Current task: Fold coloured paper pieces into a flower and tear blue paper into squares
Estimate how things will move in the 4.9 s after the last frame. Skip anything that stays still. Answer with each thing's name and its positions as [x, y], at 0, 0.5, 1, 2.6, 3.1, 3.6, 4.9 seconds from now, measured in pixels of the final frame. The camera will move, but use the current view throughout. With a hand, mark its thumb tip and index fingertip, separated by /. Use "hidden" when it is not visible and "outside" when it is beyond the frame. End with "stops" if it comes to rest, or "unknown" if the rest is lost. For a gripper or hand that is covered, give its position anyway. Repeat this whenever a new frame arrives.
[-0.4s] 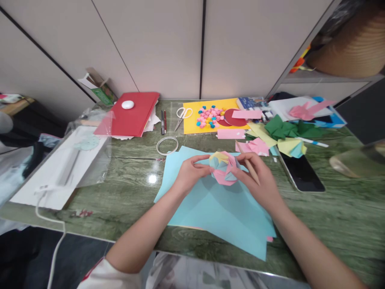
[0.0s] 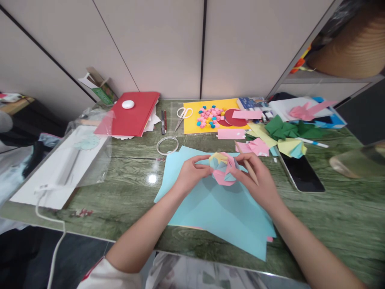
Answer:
pastel origami flower ball: [224, 169] [220, 183] [219, 193] [244, 163] [305, 111] [301, 123] [301, 123]
thin wooden stick: [248, 171] [236, 168] [232, 174] [267, 153] [365, 87] [267, 160] [204, 132]
left hand: [216, 170]/[212, 158] [212, 165]/[210, 156] [219, 179]/[219, 178] unknown
right hand: [232, 170]/[237, 163] [229, 177]/[231, 174] [225, 185]/[225, 180] [252, 154]/[258, 150] [317, 110]/[334, 97] [259, 165]/[256, 158] [219, 144]/[213, 143]

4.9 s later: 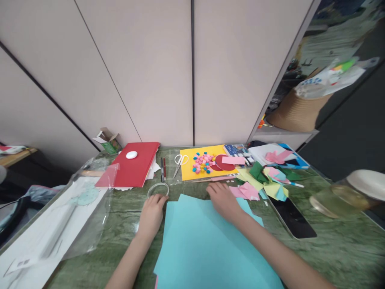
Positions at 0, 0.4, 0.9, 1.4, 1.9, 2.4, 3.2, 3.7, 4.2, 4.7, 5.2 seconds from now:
small folded pink paper piece: [248, 190] [248, 192] [248, 191] [250, 191] [254, 173] [221, 166] [185, 171] stops
light blue paper sheet: [214, 245] [214, 245] [214, 245] [214, 245] [214, 245] [214, 245] [215, 242] [218, 246] [217, 246] [226, 238] [216, 249]
left hand: [160, 206]/[168, 198] [163, 202]/[166, 198] [170, 206]/[174, 201] [198, 230]/[200, 210] [196, 229]/[199, 214] [197, 230]/[200, 215] [190, 223]/[192, 208] [191, 223]/[189, 201] [178, 219]/[178, 200] [180, 219]/[178, 197] [165, 223]/[167, 207]
right hand: [215, 192]/[210, 191] [248, 187]/[248, 189] [249, 182]/[250, 185] [249, 182]/[251, 184] [262, 171]/[263, 173] [227, 172]/[226, 171] [230, 216]/[225, 203] [240, 224]/[237, 205] [252, 229]/[250, 208] [264, 200]/[264, 199] [244, 206]/[243, 203]

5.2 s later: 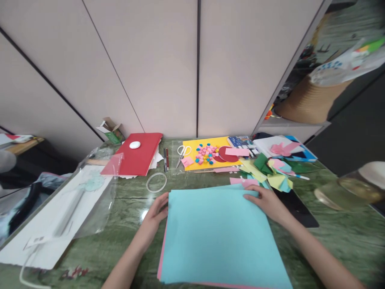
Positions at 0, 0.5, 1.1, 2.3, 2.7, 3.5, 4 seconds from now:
light blue paper sheet: [218, 233] [215, 234] [213, 242] [215, 238] stops
large pink paper sheet: [162, 257] [162, 257] [162, 257] [211, 191] stops
left hand: [168, 209]/[170, 194] [170, 208]/[172, 196] [175, 218]/[174, 205] [195, 214]/[193, 193] [194, 214]/[193, 191] [193, 212]/[197, 198] [194, 212]/[196, 198]
right hand: [247, 195]/[246, 193] [255, 214]/[254, 204] [256, 221]/[255, 219] [235, 215]/[233, 195] [235, 216]/[231, 194] [234, 213]/[232, 195] [233, 209]/[234, 196]

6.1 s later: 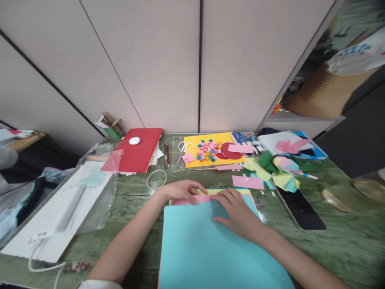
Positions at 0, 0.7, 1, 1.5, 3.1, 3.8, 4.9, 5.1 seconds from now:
light blue paper sheet: [217, 245] [242, 194] [252, 161] [213, 224] hidden [197, 202] [229, 172] [226, 134]
light blue paper sheet: hidden hidden hidden hidden hidden [159, 270] [234, 248] [234, 252]
large pink paper sheet: [196, 200] [230, 248] [259, 287] outside [218, 253] [223, 257] [241, 277] [243, 281]
large pale yellow paper sheet: [215, 192] [244, 235] [267, 270] [258, 276] [171, 215] hidden hidden hidden
right hand: [217, 219]/[212, 200] [270, 182]/[269, 179] [273, 139]/[272, 141] [210, 190]/[212, 192] unknown

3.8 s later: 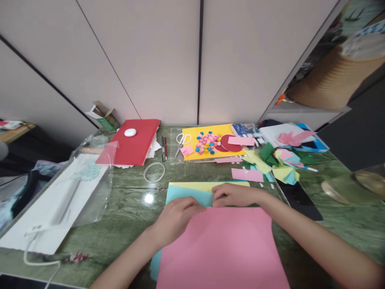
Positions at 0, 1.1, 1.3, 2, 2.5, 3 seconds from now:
light blue paper sheet: [196, 195] [229, 164] [228, 123] [214, 223] [227, 148] hidden
light blue paper sheet: [156, 263] [233, 241] [233, 246] [242, 264] [218, 213] [218, 213]
large pink paper sheet: [221, 249] [240, 270] [243, 273] [250, 280] [229, 258] [206, 240]
left hand: [193, 213]/[206, 211] [202, 246]/[207, 246] [203, 255]/[207, 254] [208, 264]/[211, 266] [197, 227]/[203, 229] [181, 195]/[185, 189]
right hand: [214, 206]/[218, 211] [249, 160]/[232, 155] [275, 138]/[276, 109] [214, 202]/[219, 199] [260, 138]/[259, 145] unknown

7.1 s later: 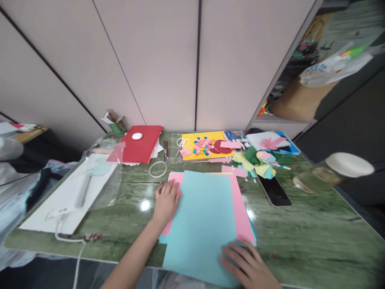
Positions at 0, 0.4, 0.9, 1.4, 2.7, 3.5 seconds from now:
light blue paper sheet: [205, 223] [209, 230] [214, 206] [210, 193] [210, 197] [213, 198]
left hand: [179, 192]/[180, 184] [179, 194]/[180, 185] [210, 229]/[217, 225] [214, 211]/[214, 192] [203, 204]/[204, 190] [204, 204]/[204, 191]
right hand: [235, 285]/[223, 260] outside/[238, 275] [240, 202]/[240, 203] [223, 212]/[217, 197] [231, 188]/[233, 185] [233, 189]/[233, 189]

